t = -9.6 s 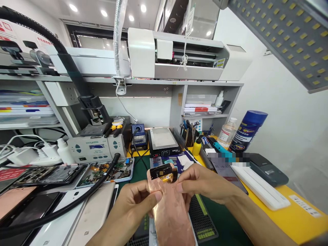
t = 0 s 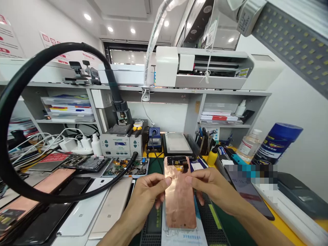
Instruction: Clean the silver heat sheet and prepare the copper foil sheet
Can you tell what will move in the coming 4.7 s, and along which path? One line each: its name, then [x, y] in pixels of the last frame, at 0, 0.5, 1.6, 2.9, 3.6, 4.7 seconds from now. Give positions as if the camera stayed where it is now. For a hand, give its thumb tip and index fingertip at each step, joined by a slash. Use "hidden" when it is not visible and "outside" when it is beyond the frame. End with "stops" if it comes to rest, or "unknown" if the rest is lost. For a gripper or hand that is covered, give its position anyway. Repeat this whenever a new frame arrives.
copper foil sheet with black flex cable: [179, 192] [184, 193] [180, 205] [179, 208] [178, 208] [182, 214]
left hand: [173, 178]/[170, 188] [171, 176]/[169, 176] [163, 176]/[162, 182] [164, 178]/[163, 188] [166, 180]/[161, 188] [174, 185]/[170, 194]
right hand: [186, 180]/[195, 194] [189, 178]/[194, 193] [186, 187]/[177, 179] [183, 192]/[175, 189] [184, 193]/[176, 193] [187, 187]/[194, 202]

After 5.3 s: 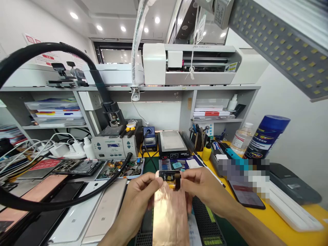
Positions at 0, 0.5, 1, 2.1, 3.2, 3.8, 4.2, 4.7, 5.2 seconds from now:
copper foil sheet with black flex cable: [170, 210] [172, 205] [173, 203] [169, 194] [169, 193] [172, 196] [170, 199] [171, 197] [169, 194]
left hand: [163, 178]/[163, 188] [171, 184]/[168, 197] [170, 185]/[171, 194] [164, 179]/[166, 190] [170, 186]/[172, 188] [174, 191]/[176, 192] [174, 190]/[176, 186] [172, 189]/[172, 177] [173, 184]/[174, 182]
right hand: [176, 185]/[178, 193] [181, 174]/[184, 187] [185, 179]/[185, 190] [174, 191]/[179, 197] [176, 193]/[179, 202] [179, 186]/[183, 199] [177, 184]/[187, 199] [175, 180]/[180, 193] [179, 181]/[178, 190]

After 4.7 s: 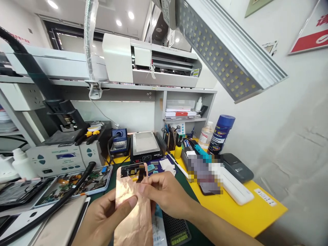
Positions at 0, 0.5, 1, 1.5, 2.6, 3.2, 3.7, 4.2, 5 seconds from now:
copper foil sheet with black flex cable: [133, 207] [131, 205] [133, 191] [131, 193] [124, 185] [130, 189] [141, 168] [146, 162] [150, 158]
left hand: [135, 197]/[139, 183] [136, 191]/[141, 188] [136, 180]/[139, 176] [133, 180]/[138, 178] [123, 178]/[130, 180] [128, 182]/[135, 183] [138, 190]/[133, 201] [135, 184]/[141, 194] [122, 171]/[125, 186]
right hand: [136, 188]/[144, 200] [139, 189]/[142, 197] [134, 193]/[143, 201] [135, 190]/[141, 202] [138, 183]/[143, 189] [134, 193]/[140, 203] [147, 171]/[146, 182] [153, 166]/[150, 176] [156, 162]/[156, 170]

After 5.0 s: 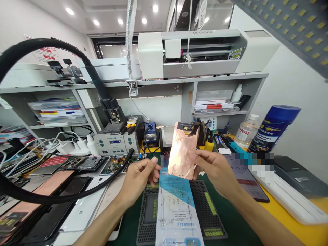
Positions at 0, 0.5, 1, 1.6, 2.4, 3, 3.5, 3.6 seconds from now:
copper foil sheet with black flex cable: [183, 151] [179, 157] [178, 163] [178, 164] [178, 165] stops
right hand: [190, 155]/[189, 163] [187, 160]/[188, 170] [186, 167]/[186, 178] [189, 169]/[188, 181] [189, 172]/[191, 185] [189, 174]/[191, 188] stops

